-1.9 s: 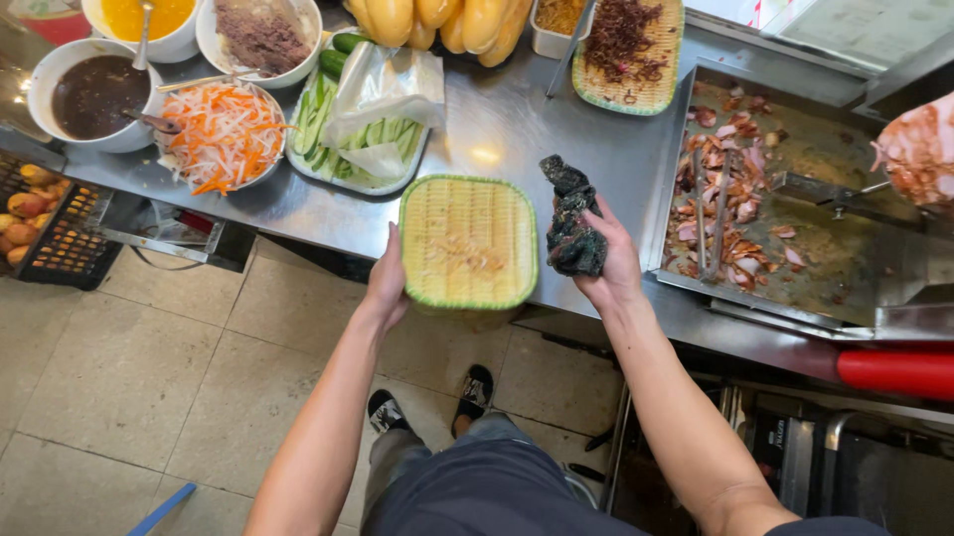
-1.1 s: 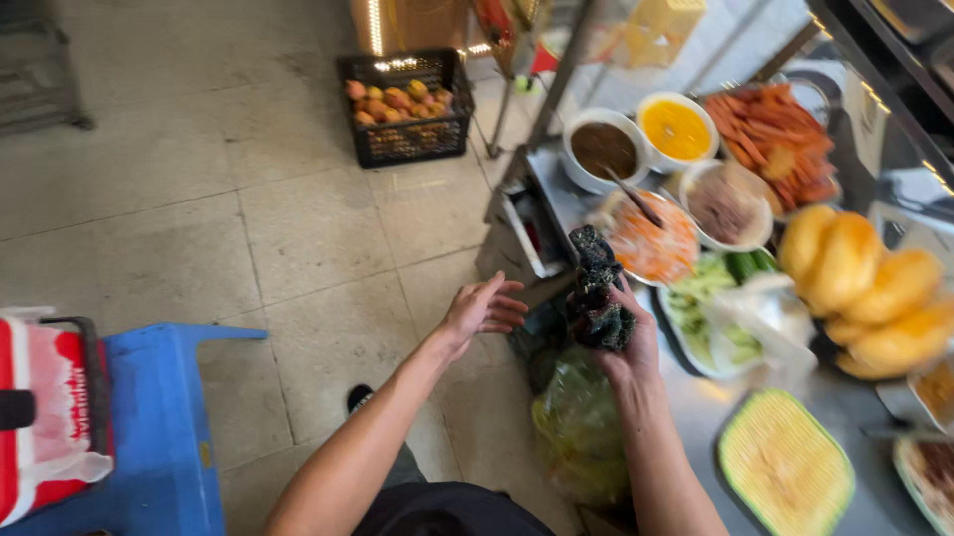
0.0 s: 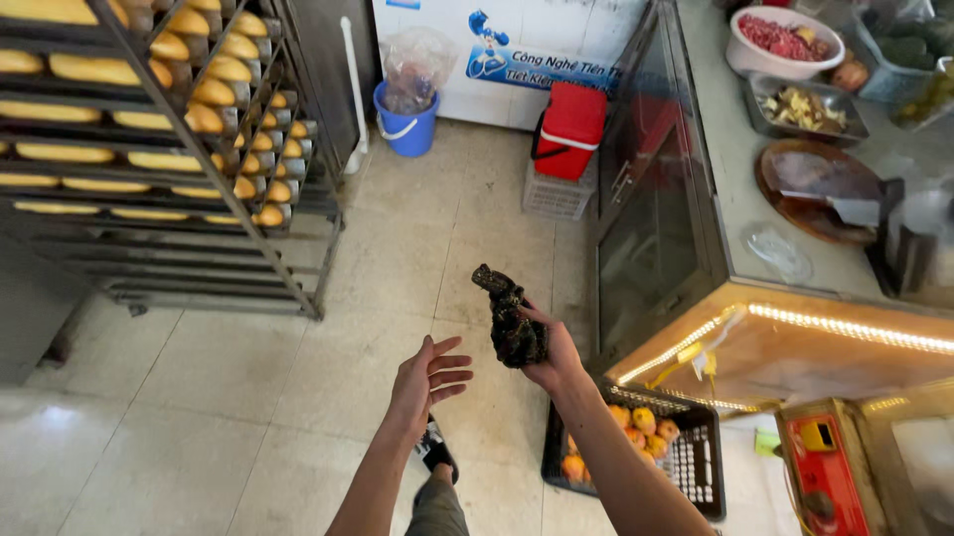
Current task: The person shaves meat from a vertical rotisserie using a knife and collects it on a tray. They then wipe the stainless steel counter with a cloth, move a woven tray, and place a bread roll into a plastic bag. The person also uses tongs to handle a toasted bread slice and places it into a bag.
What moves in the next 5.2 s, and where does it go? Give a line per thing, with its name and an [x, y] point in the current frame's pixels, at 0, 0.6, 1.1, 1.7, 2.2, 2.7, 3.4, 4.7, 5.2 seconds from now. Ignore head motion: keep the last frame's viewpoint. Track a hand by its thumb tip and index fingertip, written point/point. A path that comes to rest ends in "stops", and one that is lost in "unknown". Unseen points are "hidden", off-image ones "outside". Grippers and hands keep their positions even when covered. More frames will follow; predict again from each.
dark cleaning cloth: [511, 319] [467, 121] [435, 36] [359, 67] [327, 110] [328, 69] [305, 35] outside [424, 75]
left hand: [429, 340]/[462, 342] [424, 110]/[446, 125] [401, 34]/[418, 48] [346, 72]/[349, 77] [318, 106]/[316, 109] [327, 66]/[307, 49] [301, 122]/[321, 135] [391, 118]/[391, 129] [390, 97]/[386, 89]
right hand: [522, 308]/[505, 289] [475, 111]/[466, 106] [442, 29]/[434, 24] [377, 62]/[377, 62] [366, 100]/[362, 102] [328, 63]/[335, 72] [311, 23]/[309, 27] outside [417, 82]/[410, 73]

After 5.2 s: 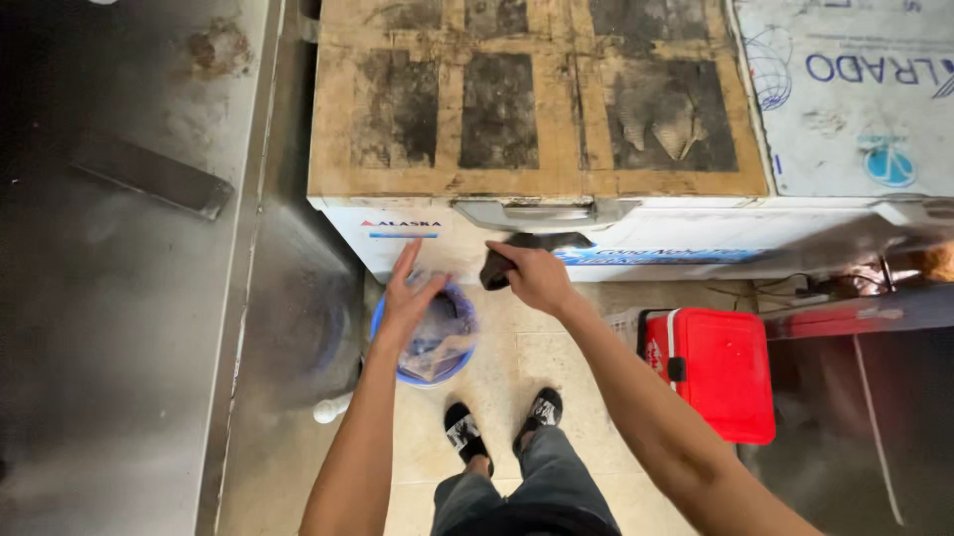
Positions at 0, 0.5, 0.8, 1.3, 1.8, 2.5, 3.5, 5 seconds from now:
dark cleaning cloth: [525, 250] [496, 254] [577, 235] [647, 205] [701, 302] outside outside outside
left hand: [445, 280]/[425, 248] [536, 204]/[539, 198] [649, 242]/[658, 245] [737, 199]/[748, 196] [763, 269]/[746, 285] [767, 525]/outside outside outside
right hand: [512, 266]/[491, 242] [566, 238]/[580, 223] [591, 254]/[586, 247] [681, 233]/[688, 220] [724, 264]/[735, 268] [734, 493]/[750, 532] outside outside

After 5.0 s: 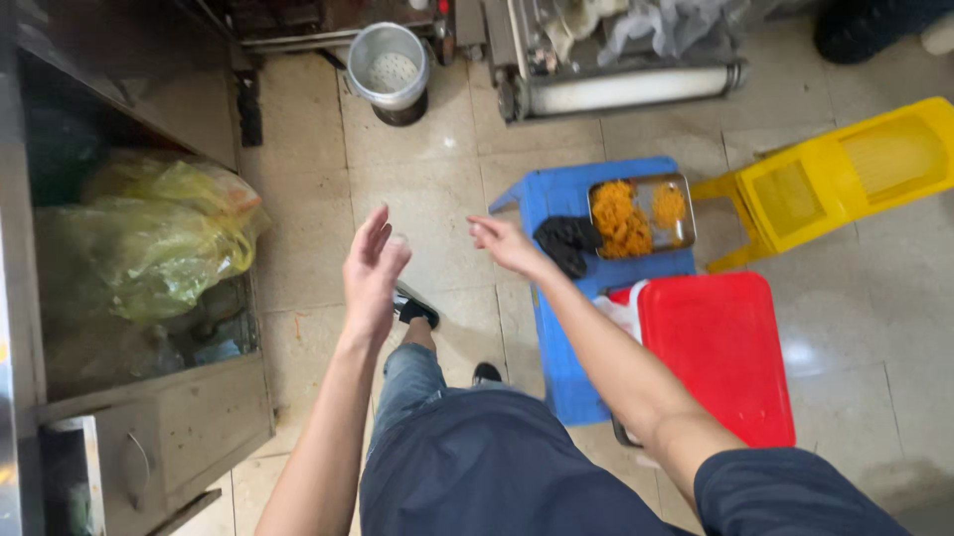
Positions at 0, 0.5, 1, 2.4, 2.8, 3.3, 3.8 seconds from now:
left hand: [393, 238]/[383, 222] outside outside outside outside outside outside
right hand: [476, 227]/[470, 214] outside outside outside outside outside outside

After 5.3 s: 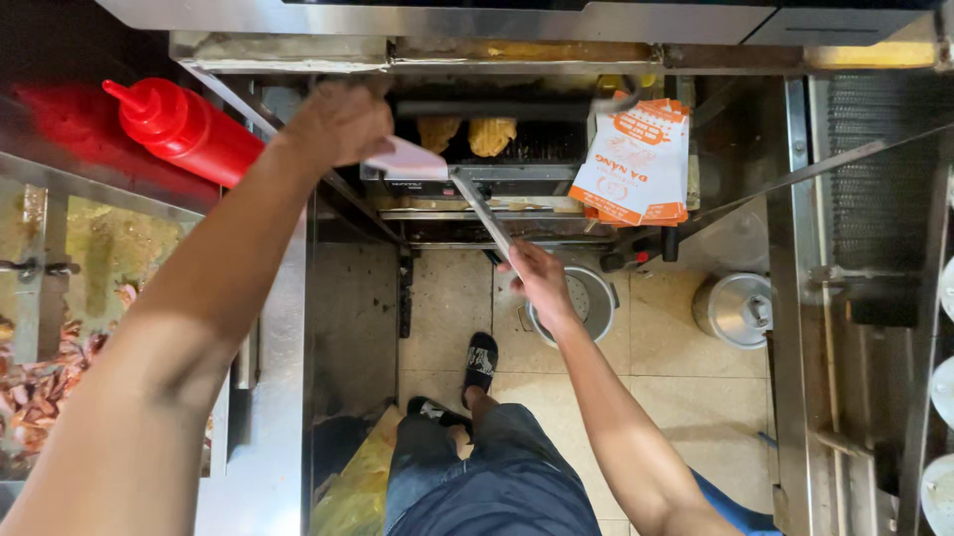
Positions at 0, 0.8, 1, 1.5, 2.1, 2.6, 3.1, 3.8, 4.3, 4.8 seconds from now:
metal tongs: [486, 220] [472, 204] [539, 307] [459, 394] outside outside [443, 281] [428, 240] [626, 244] [699, 171]
white and orange paper bag: [405, 159] [378, 134] [399, 216] [240, 371] outside outside outside stops
toasted flat bread roll: [437, 134] [443, 152] [491, 254] [343, 357] outside outside outside stops
sandwich press lid: [492, 92] [479, 116] [476, 122] [481, 147] stops
left hand: [382, 152]/[368, 141] [361, 109]/[342, 94] [383, 193]/[364, 191] [296, 381]/[289, 370] outside outside [332, 463]/[332, 452] [419, 320]/[421, 305] [525, 246]/[523, 237] [569, 271]/[567, 264]
right hand: [515, 252]/[510, 246] [491, 242]/[487, 232] [569, 339]/[560, 325] [503, 437]/[484, 410] outside outside [455, 306]/[470, 278] [444, 249]/[450, 222] [618, 279]/[632, 277] [673, 216]/[684, 219]

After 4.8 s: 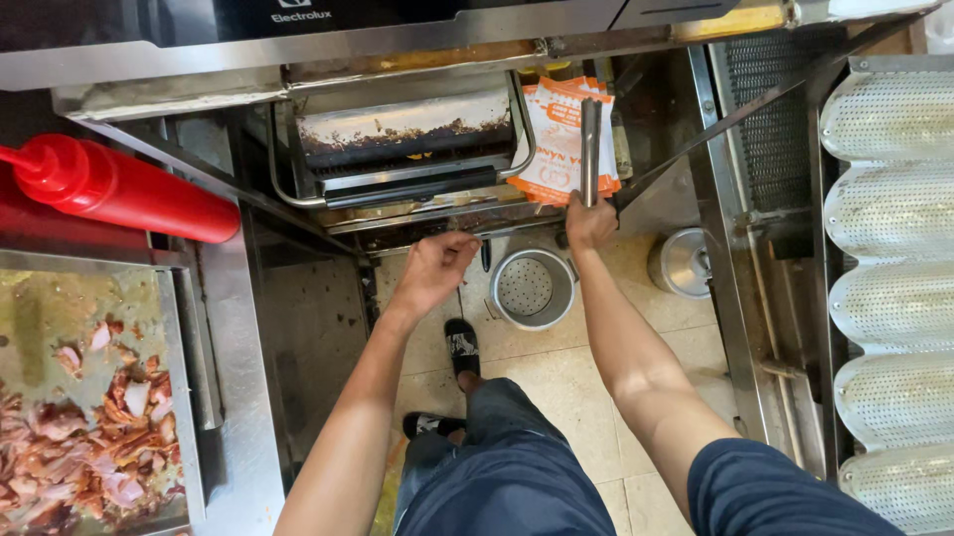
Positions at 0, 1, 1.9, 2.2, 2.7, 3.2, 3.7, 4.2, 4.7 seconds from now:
metal tongs: [590, 152] [395, 232] [470, 157] [448, 107] [534, 246] [466, 359] outside outside outside
white and orange paper bag: [563, 141] [440, 298] [363, 117] [368, 85] [388, 203] [196, 382] outside outside outside
toasted flat bread roll: [379, 131] [379, 131] [379, 131] [428, 78] [486, 203] [379, 321] outside outside outside
sandwich press lid: [405, 137] [405, 137] [412, 59] [412, 72] [411, 95] [370, 153] stops
left hand: [474, 248]/[474, 243] [408, 277]/[412, 277] [336, 114]/[322, 86] [346, 70]/[321, 9] [355, 182]/[345, 182] [337, 271]/[326, 251] outside outside outside
right hand: [573, 194]/[584, 195] [434, 262]/[445, 244] [486, 197]/[482, 199] [457, 146]/[455, 145] [561, 281]/[557, 268] [535, 366]/[516, 344] outside/[256, 521] outside outside/[87, 528]

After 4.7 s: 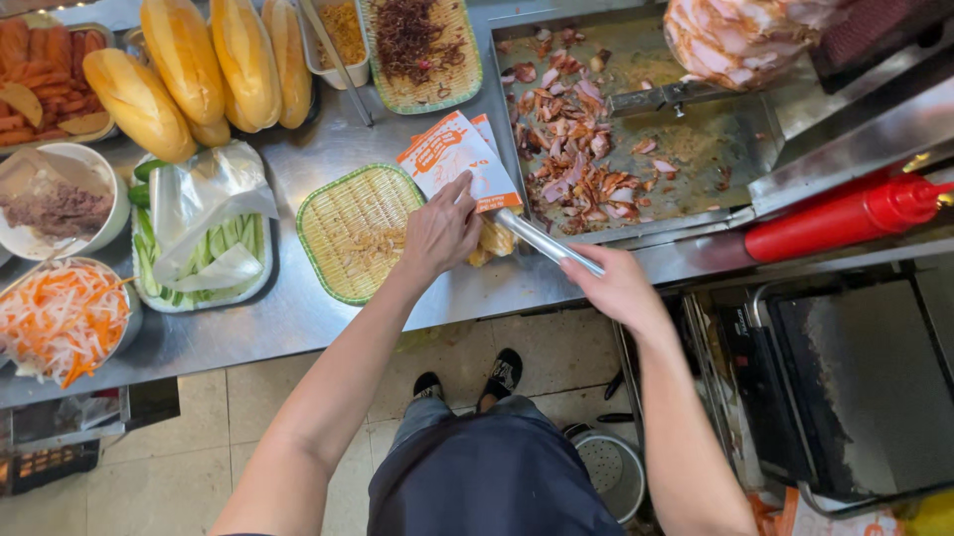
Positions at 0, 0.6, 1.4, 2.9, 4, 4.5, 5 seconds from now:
metal tongs: [546, 243] [547, 180] [454, 223] stops
white and orange paper bag: [456, 162] [398, 167] stops
toasted flat bread roll: [496, 232] [471, 218] [471, 218] [471, 218] [471, 218] [471, 218] hidden
clear plastic bag: [206, 211] [205, 198] [142, 250] [463, 177] [421, 257] [362, 269] [326, 261]
left hand: [473, 219]/[467, 211] [228, 239]/[186, 213] outside [201, 267]/[203, 272] [332, 265]/[345, 262] [322, 259]/[329, 252] [302, 251]/[298, 247]
right hand: [569, 265]/[567, 251] [562, 199]/[575, 172] [276, 222]/[270, 212] [436, 145]/[420, 126] [429, 193]/[426, 194] [391, 225]/[407, 179] [349, 244]/[359, 235]

